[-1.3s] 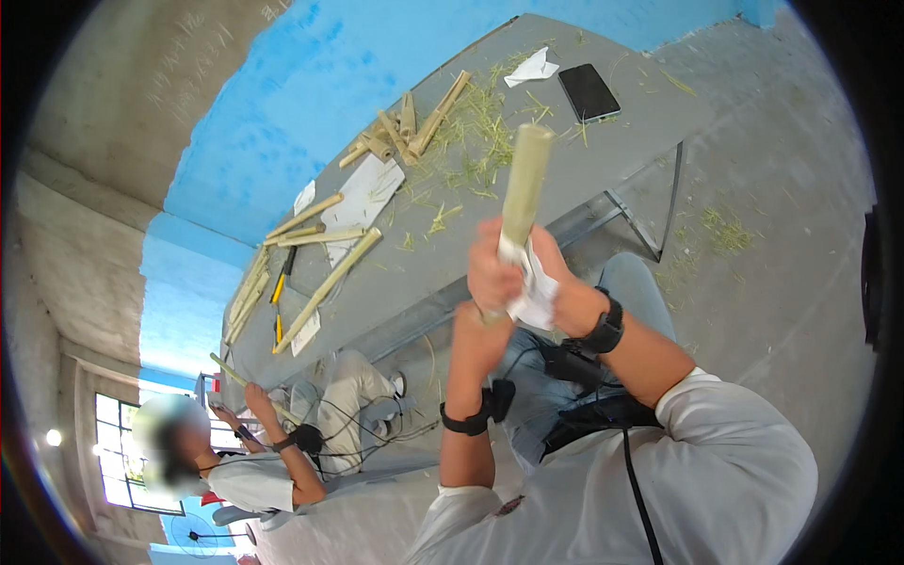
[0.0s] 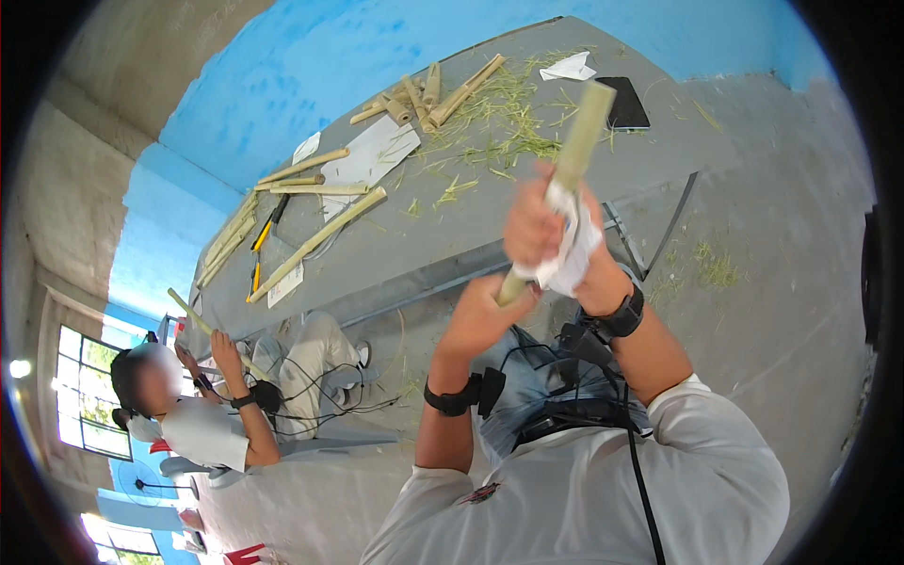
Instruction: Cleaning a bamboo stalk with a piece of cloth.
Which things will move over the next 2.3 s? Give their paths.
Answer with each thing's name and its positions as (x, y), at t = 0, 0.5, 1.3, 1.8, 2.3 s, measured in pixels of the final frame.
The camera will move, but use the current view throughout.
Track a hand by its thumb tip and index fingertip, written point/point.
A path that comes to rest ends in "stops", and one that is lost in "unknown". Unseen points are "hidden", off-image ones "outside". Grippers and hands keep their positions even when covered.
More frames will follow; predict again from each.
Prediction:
pale green bamboo stalk: (555, 205) (548, 227) (562, 231) (614, 266) (543, 275)
white cloth: (568, 247) (571, 252) (583, 253) (629, 294) (592, 272)
left hand: (531, 291)/(517, 300) (525, 278)/(503, 284) (541, 283)/(518, 279) (560, 337)/(545, 333) (531, 320)/(511, 310)
right hand: (542, 172)/(559, 231) (550, 177)/(575, 232) (573, 178)/(590, 234) (600, 178)/(603, 254) (592, 184)/(602, 242)

